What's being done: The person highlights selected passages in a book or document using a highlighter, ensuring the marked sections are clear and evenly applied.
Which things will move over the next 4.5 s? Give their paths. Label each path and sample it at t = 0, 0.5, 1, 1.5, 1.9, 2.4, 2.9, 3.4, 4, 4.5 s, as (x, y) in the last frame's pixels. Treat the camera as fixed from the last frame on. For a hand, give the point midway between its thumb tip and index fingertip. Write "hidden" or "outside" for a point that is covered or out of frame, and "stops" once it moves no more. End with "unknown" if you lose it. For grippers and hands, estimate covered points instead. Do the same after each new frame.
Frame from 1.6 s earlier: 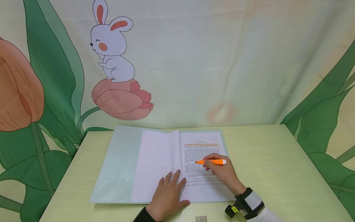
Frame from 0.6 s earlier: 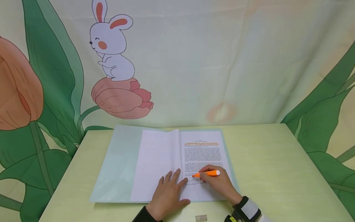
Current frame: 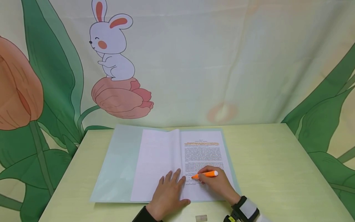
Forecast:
orange highlighter: (205, 175) (205, 176) (207, 175) (209, 175) (212, 175) (215, 175) (218, 175) (221, 175) (224, 175) (228, 175)
right hand: (192, 168) (192, 169) (194, 169) (196, 169) (198, 169) (201, 169) (203, 168) (206, 168) (209, 168) (212, 168)

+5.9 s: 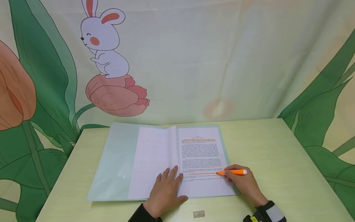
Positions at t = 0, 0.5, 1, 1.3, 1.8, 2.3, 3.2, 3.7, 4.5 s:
orange highlighter: (232, 173) (233, 172) (235, 169) (236, 167) (236, 166) (237, 165) (235, 162) (229, 164) (222, 172)
clear highlighter cap: (199, 214) (199, 214) (199, 214) (199, 214) (199, 214) (199, 214) (196, 189) (189, 172) (193, 173)
right hand: (215, 165) (216, 164) (218, 161) (217, 158) (218, 157) (217, 156) (216, 152) (210, 155) (203, 163)

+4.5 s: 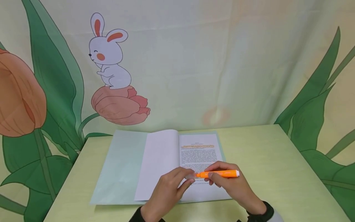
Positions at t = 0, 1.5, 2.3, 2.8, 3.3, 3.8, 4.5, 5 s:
orange highlighter: (219, 174) (216, 173) (240, 150) (242, 146) (243, 148) (242, 155) (239, 156) (240, 159)
clear highlighter cap: (191, 176) (196, 179) (222, 160) (236, 162) (241, 163) (245, 170) hidden hidden
left hand: (189, 171) (192, 173) (183, 170) (181, 178) (182, 181) (185, 191) (182, 192) (176, 184)
right hand: (200, 166) (196, 170) (218, 146) (225, 143) (228, 149) (229, 154) (229, 157) (223, 158)

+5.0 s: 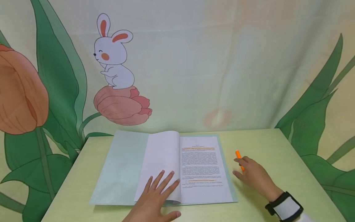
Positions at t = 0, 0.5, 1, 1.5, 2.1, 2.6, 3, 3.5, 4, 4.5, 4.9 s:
pale green folder with printed pages: (166, 168) (166, 168) (166, 168) (167, 168) (168, 163) (178, 164) (186, 165) (193, 166) (197, 161) (200, 166) (200, 167)
left hand: (176, 186) (152, 168) (108, 159) (104, 163) (105, 153) unknown
right hand: (224, 161) (220, 179) (220, 182) stops

